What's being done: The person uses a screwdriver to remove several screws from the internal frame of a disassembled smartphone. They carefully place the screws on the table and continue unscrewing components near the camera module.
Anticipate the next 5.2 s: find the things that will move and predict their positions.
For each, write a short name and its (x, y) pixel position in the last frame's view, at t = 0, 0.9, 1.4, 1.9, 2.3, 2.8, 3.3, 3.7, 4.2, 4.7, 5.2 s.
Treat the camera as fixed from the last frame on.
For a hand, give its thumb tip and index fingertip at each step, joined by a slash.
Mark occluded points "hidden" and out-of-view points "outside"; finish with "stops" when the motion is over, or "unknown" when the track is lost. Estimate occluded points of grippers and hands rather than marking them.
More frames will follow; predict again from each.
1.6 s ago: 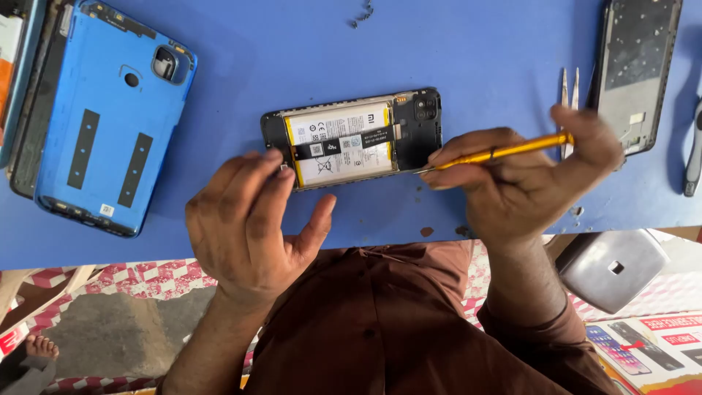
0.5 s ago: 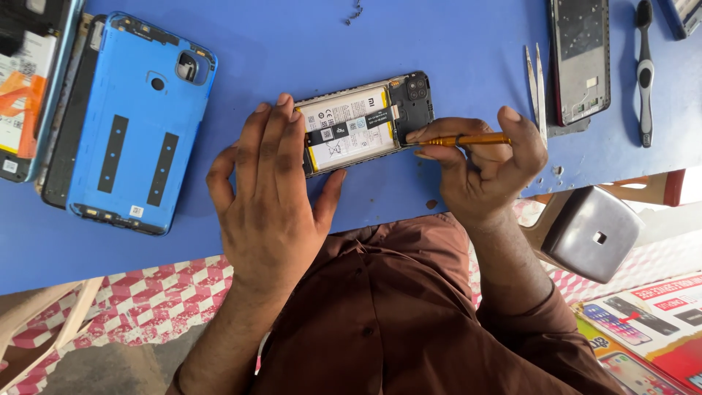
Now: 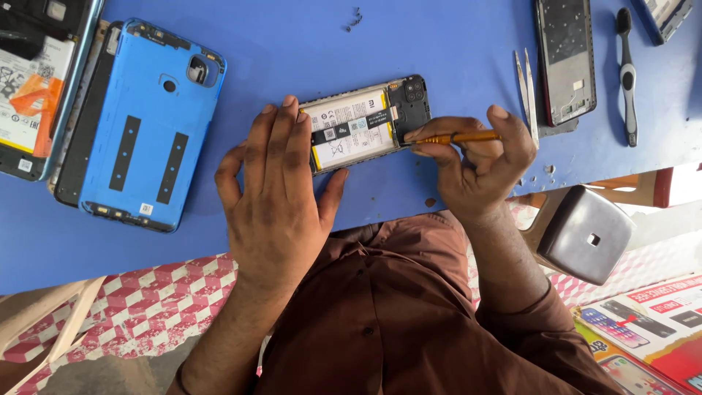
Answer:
orange precision screwdriver: (457, 137) (430, 134) (451, 120) (414, 142) (416, 138) (418, 135) hidden hidden hidden hidden hidden
opened black smartphone with white battery: (348, 128) (355, 120) (354, 120) (354, 122) (349, 120) (345, 122) (347, 123) (348, 118) (349, 118) (347, 113) (350, 118)
left hand: (343, 168)/(299, 118) (345, 159)/(304, 110) (346, 156)/(301, 110) (344, 163)/(301, 117) (339, 162)/(302, 114) (334, 165)/(298, 120) (334, 164)/(299, 120) (337, 160)/(301, 118) stops
right hand: (428, 136)/(495, 108) (414, 139)/(435, 112) (424, 118)/(470, 88) (452, 148)/(460, 147) (466, 139)/(471, 136) (439, 152)/(447, 132) (471, 139)/(448, 124) (445, 152)/(458, 148) (468, 138)/(448, 132) (419, 136)/(432, 138) (470, 149)/(433, 139)

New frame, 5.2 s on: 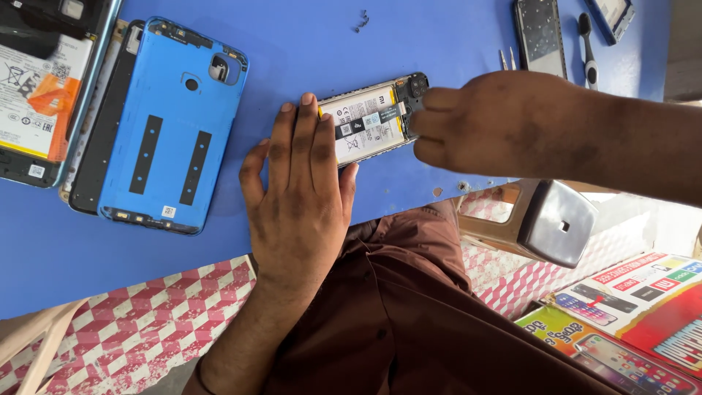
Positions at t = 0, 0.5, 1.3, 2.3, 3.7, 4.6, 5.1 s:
orange precision screwdriver: hidden hidden (643, 123) (469, 128) (592, 84) (547, 78) (552, 77)
opened black smartphone with white battery: (361, 123) (362, 120) (379, 128) (293, 161) (448, 114) (485, 112) (487, 112)
left hand: (352, 162)/(321, 121) (351, 160)/(322, 121) (360, 168)/(322, 117) (289, 168)/(252, 108) (402, 166)/(409, 92) (441, 155)/(441, 83) (438, 125)/(430, 89)
right hand: (475, 141)/(440, 135) (434, 139)/(450, 140) outside/(613, 106) (463, 139)/(439, 122) (602, 78)/(557, 75) (522, 98)/(532, 64) (530, 97)/(541, 67)

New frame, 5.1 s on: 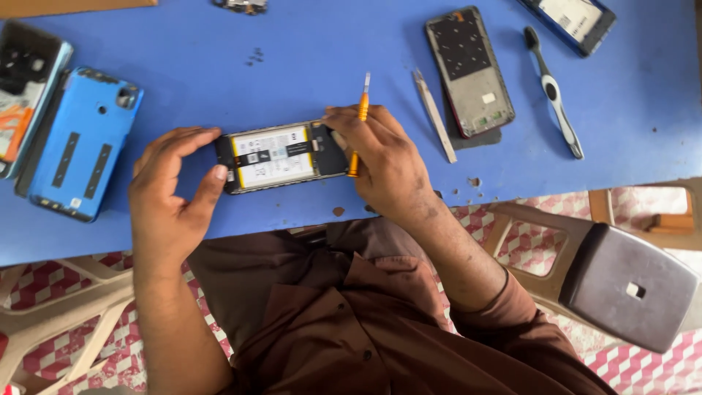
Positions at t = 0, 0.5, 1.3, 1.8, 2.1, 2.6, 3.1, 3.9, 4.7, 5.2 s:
orange precision screwdriver: (361, 124) (354, 114) (347, 112) (356, 110) (358, 117) (359, 118) (392, 116) (380, 39) (309, 25) (283, 20)
opened black smartphone with white battery: (283, 155) (271, 154) (259, 154) (262, 156) (263, 156) (265, 158) (264, 151) (263, 145) (260, 134) (260, 132)
left hand: (228, 163)/(212, 135) (227, 168)/(201, 135) (227, 172)/(191, 139) (230, 177)/(196, 145) (233, 174)/(198, 143) (232, 179)/(200, 147) (235, 182)/(204, 138) (241, 181)/(209, 134) (241, 169)/(213, 126) (240, 168)/(214, 125)
right hand: (352, 141)/(330, 116) (325, 124)/(319, 109) (316, 112)/(323, 106) (331, 111)/(333, 106) (326, 113)/(333, 110) (328, 114)/(331, 104) (407, 121)/(383, 96) (360, 32)/(359, 33) unknown

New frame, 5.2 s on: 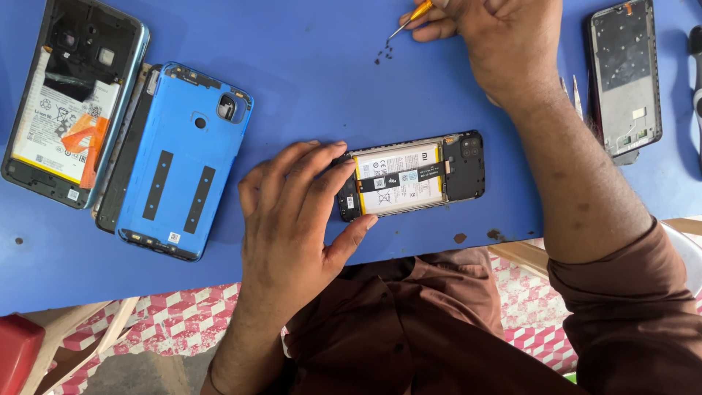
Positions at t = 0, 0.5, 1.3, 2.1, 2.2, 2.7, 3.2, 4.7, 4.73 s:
orange precision screwdriver: (422, 10) (421, 10) (581, 76) (620, 189) (626, 181) (606, 175) (606, 170) (574, 278) (573, 278)
opened black smartphone with white battery: (407, 177) (408, 178) (430, 200) (448, 201) (450, 199) (439, 194) stops
tiny black screw: hidden (387, 41) (469, 111) (517, 171) (525, 166) (514, 163) (513, 161) hidden hidden
left hand: (376, 217)/(346, 163) (378, 219)/(347, 165) (398, 220)/(382, 188) (483, 196)/(480, 187) (480, 194)/(483, 186) (487, 177)/(491, 173) (485, 163)/(484, 170) (484, 257)/(492, 255) (485, 259)/(492, 256)
right hand: outside outside (566, 77)/(640, 38) (591, 174)/outside (594, 168)/outside (581, 167)/(683, 160) (583, 167)/(671, 148) (576, 277)/(645, 278) (575, 277)/(645, 278)

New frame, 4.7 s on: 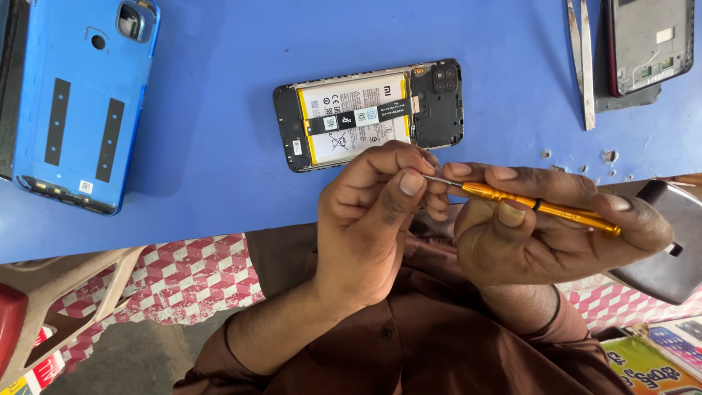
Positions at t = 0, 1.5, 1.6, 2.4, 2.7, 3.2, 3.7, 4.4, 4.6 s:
orange precision screwdriver: (524, 203) (527, 201) (531, 197) (528, 155) (530, 144) (596, 108) (572, 99) (531, 107) (528, 104)
tiny black screw: hidden hidden hidden (463, 170) (473, 161) (476, 116) (458, 116) (440, 110) (440, 110)
left hand: (409, 180)/(424, 179) (418, 178)/(427, 173) (426, 178)/(433, 174) (483, 172)/(478, 156) (484, 175)/(480, 139) (345, 144)/(307, 91) (344, 157)/(304, 77) (343, 152)/(303, 79) (343, 153)/(305, 82)
right hand: (526, 200)/(615, 194) (530, 191)/(603, 192) (533, 184)/(603, 181) (550, 152)/(564, 134) (565, 136)/(568, 118) (590, 105)/outside (551, 105)/(685, 94) (514, 110)/(634, 79) (510, 110)/(625, 68)

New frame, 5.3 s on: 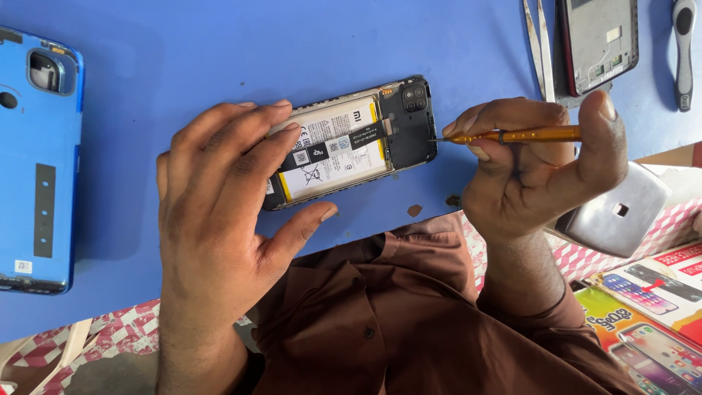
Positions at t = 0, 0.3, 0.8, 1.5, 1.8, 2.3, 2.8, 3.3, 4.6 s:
orange precision screwdriver: (510, 136) (508, 138) (507, 141) (487, 145) (495, 138) (469, 159) (447, 169) (468, 159) hidden
opened black smartphone with white battery: (341, 145) (340, 145) (341, 144) (340, 142) (340, 143) (334, 144) (329, 142) stops
left hand: (337, 204)/(290, 136) (338, 205)/(290, 137) (336, 209)/(290, 139) (329, 210)/(289, 141) (325, 211)/(287, 145) (318, 211)/(280, 148) (315, 213)/(277, 151) (312, 215)/(275, 150) (309, 215)/(267, 153)
right hand: (489, 141)/(591, 102) (487, 142)/(588, 108) (474, 138)/(587, 115) (468, 142)/(523, 109) (451, 137)/(528, 105) (444, 153)/(500, 147) (447, 159)/(488, 164) (455, 175)/(502, 151) (473, 177)/(457, 157)

